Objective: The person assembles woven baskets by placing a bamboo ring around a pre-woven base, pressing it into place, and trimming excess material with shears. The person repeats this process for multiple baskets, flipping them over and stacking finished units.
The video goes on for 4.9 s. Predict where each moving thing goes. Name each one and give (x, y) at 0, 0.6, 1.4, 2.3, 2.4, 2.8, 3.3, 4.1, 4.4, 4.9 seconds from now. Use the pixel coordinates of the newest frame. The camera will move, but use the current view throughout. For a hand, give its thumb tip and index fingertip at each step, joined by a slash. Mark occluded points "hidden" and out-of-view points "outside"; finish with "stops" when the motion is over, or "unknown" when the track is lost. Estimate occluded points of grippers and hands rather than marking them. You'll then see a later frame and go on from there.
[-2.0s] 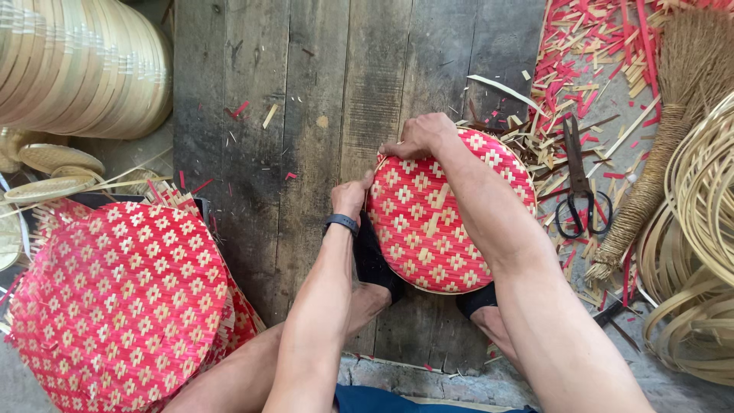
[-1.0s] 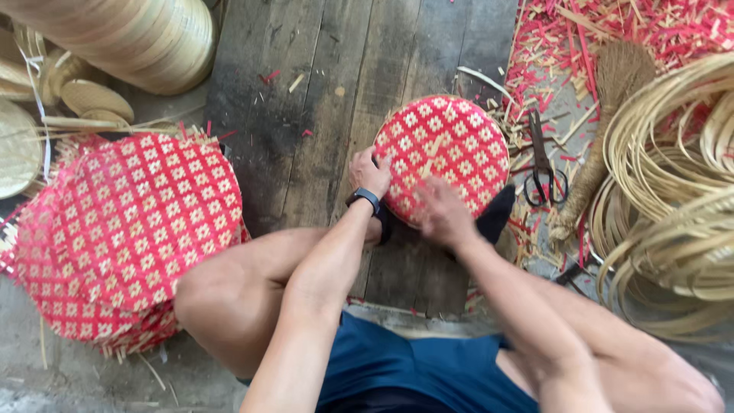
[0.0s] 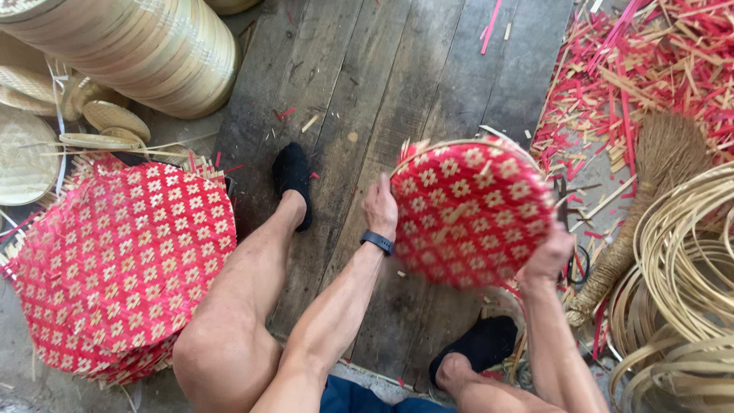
round red woven basket on wooden mold: (473, 212) (450, 236) (454, 232) (455, 233) (448, 237) (443, 236) (447, 234) (434, 227) (435, 228) (450, 226)
large dark metal shears: (562, 212) (562, 212) (562, 212) (558, 230) (553, 235) (563, 242) (570, 234) (514, 251) (534, 273) (529, 256)
left hand: (380, 177)/(390, 190) (378, 201)/(372, 200) (422, 245)/(414, 211) (509, 227)/(527, 196) (504, 226)/(515, 204) (491, 237)/(489, 211) (495, 236)/(497, 202) (461, 265)/(464, 224) (464, 263)/(471, 222) (469, 268)/(483, 227)
right hand: (556, 223)/(547, 230) (551, 253)/(535, 243) (471, 232)/(476, 197) (546, 264)/(571, 256) (542, 265)/(561, 259) (530, 269)/(536, 271) (543, 257)/(546, 268) (501, 263)/(503, 282) (523, 287)/(542, 295) (539, 273)/(552, 281)

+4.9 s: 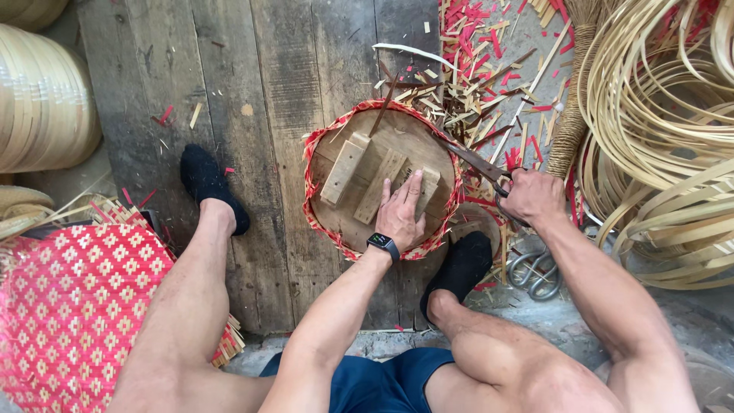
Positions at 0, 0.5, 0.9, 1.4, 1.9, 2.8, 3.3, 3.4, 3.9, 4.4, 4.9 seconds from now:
round red woven basket on wooden mold: (382, 181) (383, 184) (382, 184) (380, 190) (380, 191) (374, 197) stops
large dark metal shears: (487, 171) (482, 154) (482, 154) (473, 152) (471, 149) (460, 145) (456, 143) (457, 145) (459, 147) (449, 141) (451, 139)
left hand: (421, 216)/(417, 170) (418, 222)/(418, 174) (401, 232)/(421, 186) (384, 245)/(420, 208) (393, 205)/(367, 180) (416, 163)/(350, 166) (428, 185)/(363, 161) (430, 190)/(366, 160) (429, 213)/(382, 160) (423, 228)/(394, 165) (413, 241)/(406, 177)
right hand: (501, 188)/(518, 190) (491, 166)/(509, 162) (492, 162)/(506, 165) (491, 159)/(504, 153) (486, 162)/(504, 149) (475, 150)/(486, 150) (474, 151)/(484, 149) (474, 155)/(485, 148) (470, 155)/(487, 149) (469, 156)/(479, 141) (467, 150)/(481, 142)

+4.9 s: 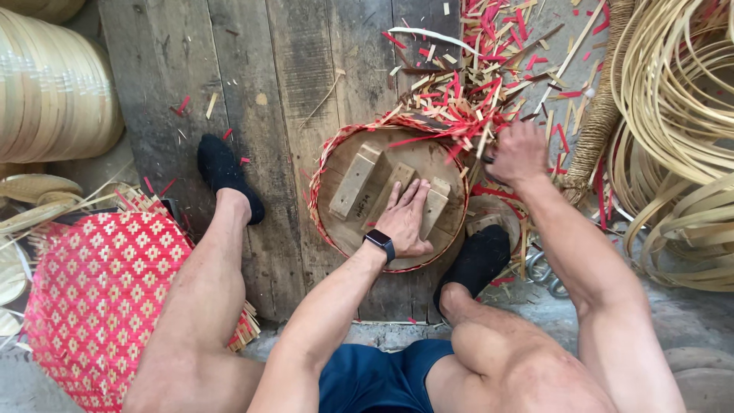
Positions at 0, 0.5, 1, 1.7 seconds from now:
large dark metal shears: (473, 143) (488, 147) (481, 145) (476, 151)
left hand: (428, 246)/(424, 181) (413, 234)/(434, 201) (408, 234)/(435, 213) (416, 150)/(357, 176)
right hand: (489, 153)/(505, 144) (505, 168)/(522, 153) (503, 162)/(523, 153) (487, 165)/(506, 149)

